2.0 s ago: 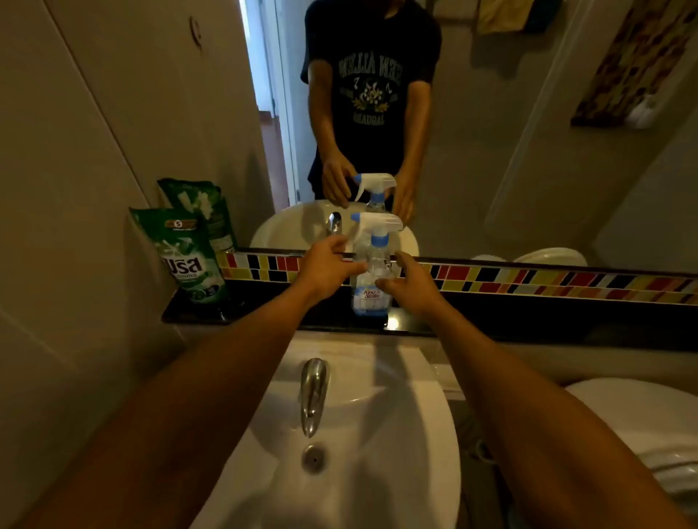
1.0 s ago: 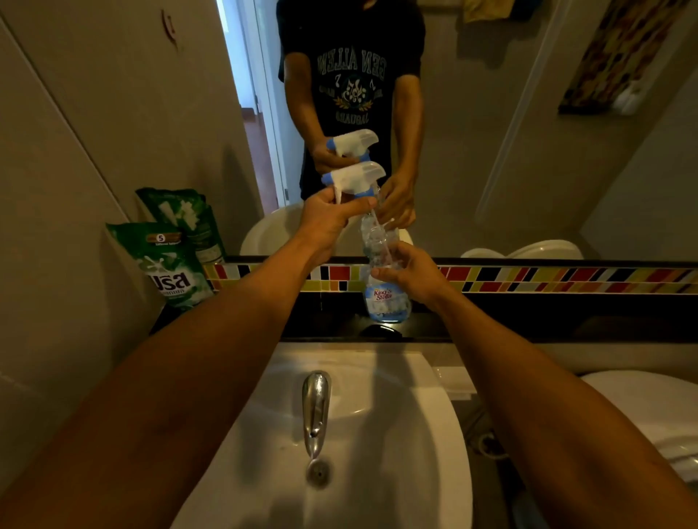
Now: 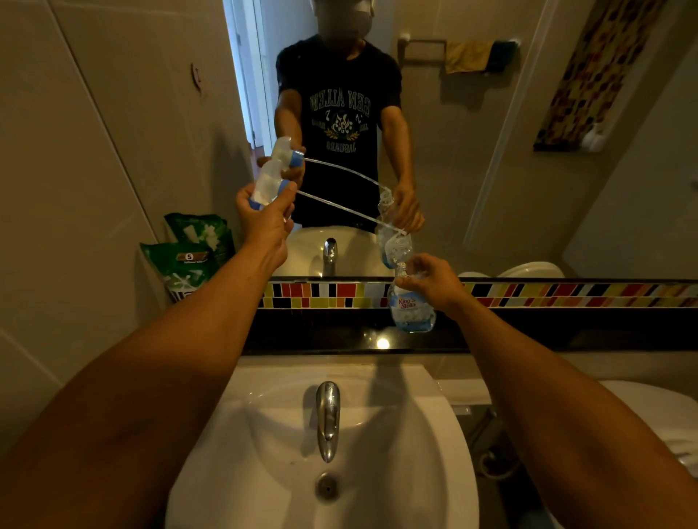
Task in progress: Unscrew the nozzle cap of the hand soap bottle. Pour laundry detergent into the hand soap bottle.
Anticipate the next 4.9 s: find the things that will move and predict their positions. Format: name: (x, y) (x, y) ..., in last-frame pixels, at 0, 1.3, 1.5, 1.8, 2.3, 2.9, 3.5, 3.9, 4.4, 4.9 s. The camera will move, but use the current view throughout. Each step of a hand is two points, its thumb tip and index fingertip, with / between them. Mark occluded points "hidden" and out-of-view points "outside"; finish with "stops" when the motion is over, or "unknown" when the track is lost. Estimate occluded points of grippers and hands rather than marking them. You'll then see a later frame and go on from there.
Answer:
clear plastic soap bottle with blue label: (410, 294) (358, 309) (355, 304) (355, 304) (354, 304) (359, 295) stops
white and blue spray nozzle cap with tube: (270, 183) (297, 308) (297, 312) (305, 319) (309, 319) (311, 319) (313, 319) (313, 319) (313, 319) hidden
green laundry detergent pouch: (179, 270) (179, 270) (179, 270) (179, 270) (179, 270) (179, 270) (188, 285) (193, 285) (226, 287) (278, 269)
left hand: (294, 185)/(265, 184) (295, 312)/(295, 316) (293, 323)/(289, 321) (294, 325)/(291, 319) (300, 325)/(292, 313) (213, 312)/(200, 300) (169, 282)/(175, 282) (168, 279)/(173, 271) (202, 271)/(198, 270) (246, 242)/(246, 236)
right hand: (398, 281)/(402, 265) (355, 297)/(358, 280) (353, 294)/(355, 276) (354, 295)/(356, 275) (352, 300)/(365, 270) (285, 314)/(294, 293) (231, 298)/(231, 284) (226, 293)/(222, 297) (261, 295)/(256, 297) (312, 283)/(310, 288)

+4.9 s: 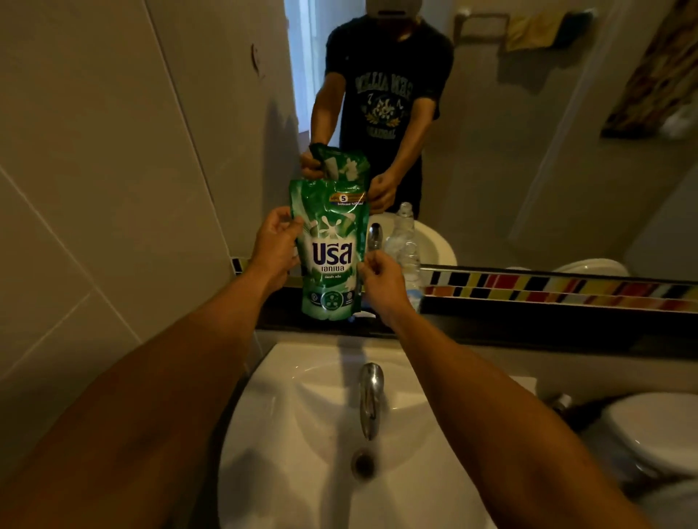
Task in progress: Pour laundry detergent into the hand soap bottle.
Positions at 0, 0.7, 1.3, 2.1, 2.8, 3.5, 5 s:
green laundry detergent pouch: (330, 249) (363, 266) (360, 268) (359, 265) (359, 261) (355, 261) (352, 259)
left hand: (302, 221)/(303, 215) (348, 225)/(348, 211) (351, 229)/(354, 212) (358, 221)/(359, 207) (362, 217)/(362, 202) (358, 214)/(359, 199) (357, 214)/(361, 197)
right hand: (362, 264)/(360, 270) (387, 288)/(390, 272) (382, 293)/(386, 279) (380, 295)/(386, 280) (379, 295)/(386, 278) (375, 292)/(383, 276) (370, 290)/(378, 276)

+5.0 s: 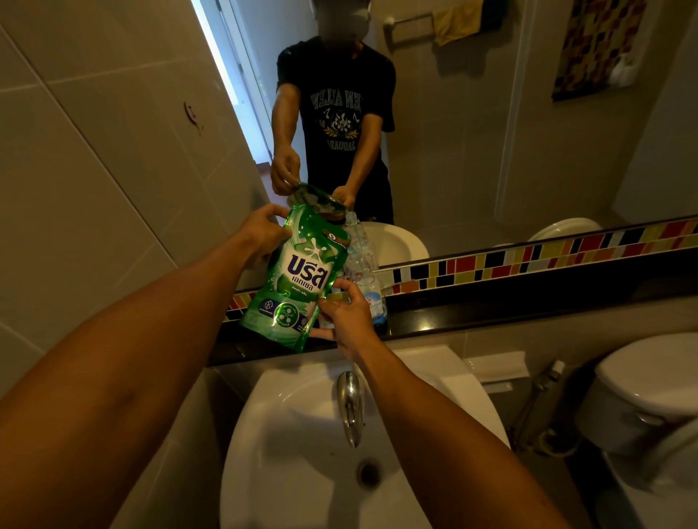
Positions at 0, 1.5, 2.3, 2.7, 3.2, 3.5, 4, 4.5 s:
green laundry detergent pouch: (300, 276) (298, 273) (298, 273) (297, 273) (298, 274) (306, 279) (312, 286) (263, 290)
left hand: (291, 233)/(292, 217) (291, 228)/(292, 212) (291, 228)/(294, 213) (291, 228)/(293, 211) (292, 229)/(294, 212) (292, 239)/(291, 224) (279, 263)/(278, 255) (226, 276)/(222, 269)
right hand: (318, 302)/(326, 287) (313, 301)/(324, 285) (312, 301)/(323, 285) (312, 301)/(322, 285) (314, 301)/(324, 286) (323, 302)/(331, 291) (342, 296)/(341, 296) (299, 293)/(296, 295)

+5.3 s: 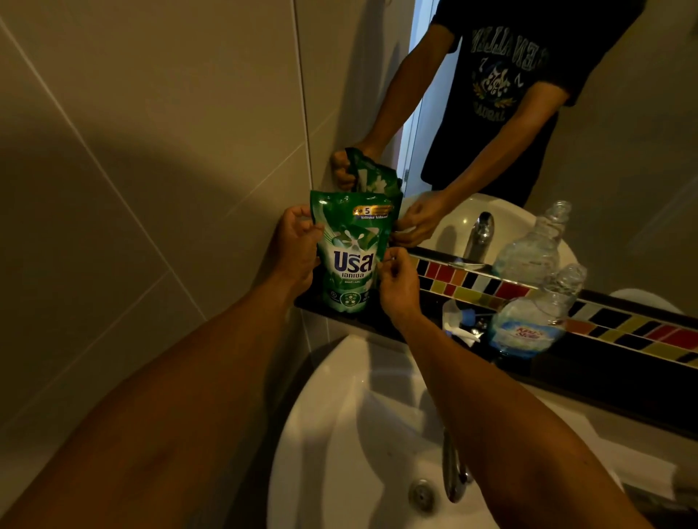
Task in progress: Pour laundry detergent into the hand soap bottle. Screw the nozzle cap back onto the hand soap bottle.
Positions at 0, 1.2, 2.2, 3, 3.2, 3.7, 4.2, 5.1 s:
clear plastic soap bottle with blue label: (533, 321) (533, 321) (533, 321) (533, 322) (537, 324) (572, 344) (616, 368) (632, 377)
white and blue spray nozzle cap with tube: (456, 320) (456, 320) (456, 320) (460, 316) (461, 317) (438, 279) (433, 213) (540, 185)
left hand: (322, 234)/(319, 216) (325, 245)/(314, 229) (475, 353)/(457, 316) (474, 331)/(450, 314) (469, 329)/(448, 318) (450, 290)/(430, 288) (442, 228)/(428, 216) (542, 212)/(536, 165)
right hand: (386, 265)/(380, 262) (389, 269)/(390, 259) (556, 366)/(584, 336) (553, 309)/(559, 286) (557, 311)/(564, 287) (595, 323)/(599, 301) (628, 342)/(634, 314) (641, 356)/(639, 318)

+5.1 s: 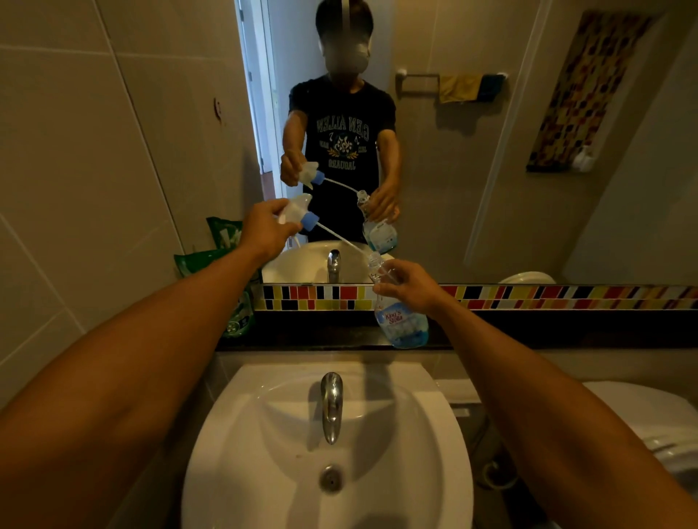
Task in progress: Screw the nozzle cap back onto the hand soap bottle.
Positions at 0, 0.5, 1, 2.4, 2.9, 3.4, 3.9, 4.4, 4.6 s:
clear plastic soap bottle with blue label: (397, 310) (377, 305) (373, 310) (366, 302) stops
white and blue spray nozzle cap with tube: (298, 214) (339, 227) (344, 234) (342, 219) stops
left hand: (300, 226)/(295, 205) (338, 242)/(332, 213) (346, 250)/(344, 221) (349, 232)/(339, 207) (353, 231)/(341, 208) (353, 231)/(345, 204) (355, 232)/(342, 205) (355, 234)/(342, 204) (351, 238)/(341, 207)
right hand: (378, 289)/(378, 272) (359, 282)/(359, 270) (354, 283)/(353, 270) (346, 270)/(344, 257) (347, 269)/(346, 259) (350, 267)/(349, 259) stops

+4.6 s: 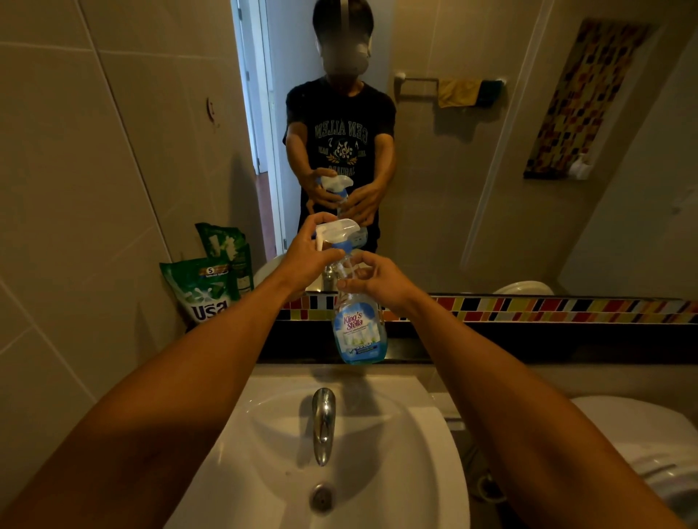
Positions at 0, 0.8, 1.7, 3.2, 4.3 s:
white and blue spray nozzle cap with tube: (338, 232) (335, 234) (337, 234) (337, 238) (352, 257)
left hand: (346, 251)/(336, 217) (347, 248)/(332, 221) (343, 245)/(333, 220) (345, 252)/(335, 226) (342, 325)/(333, 303)

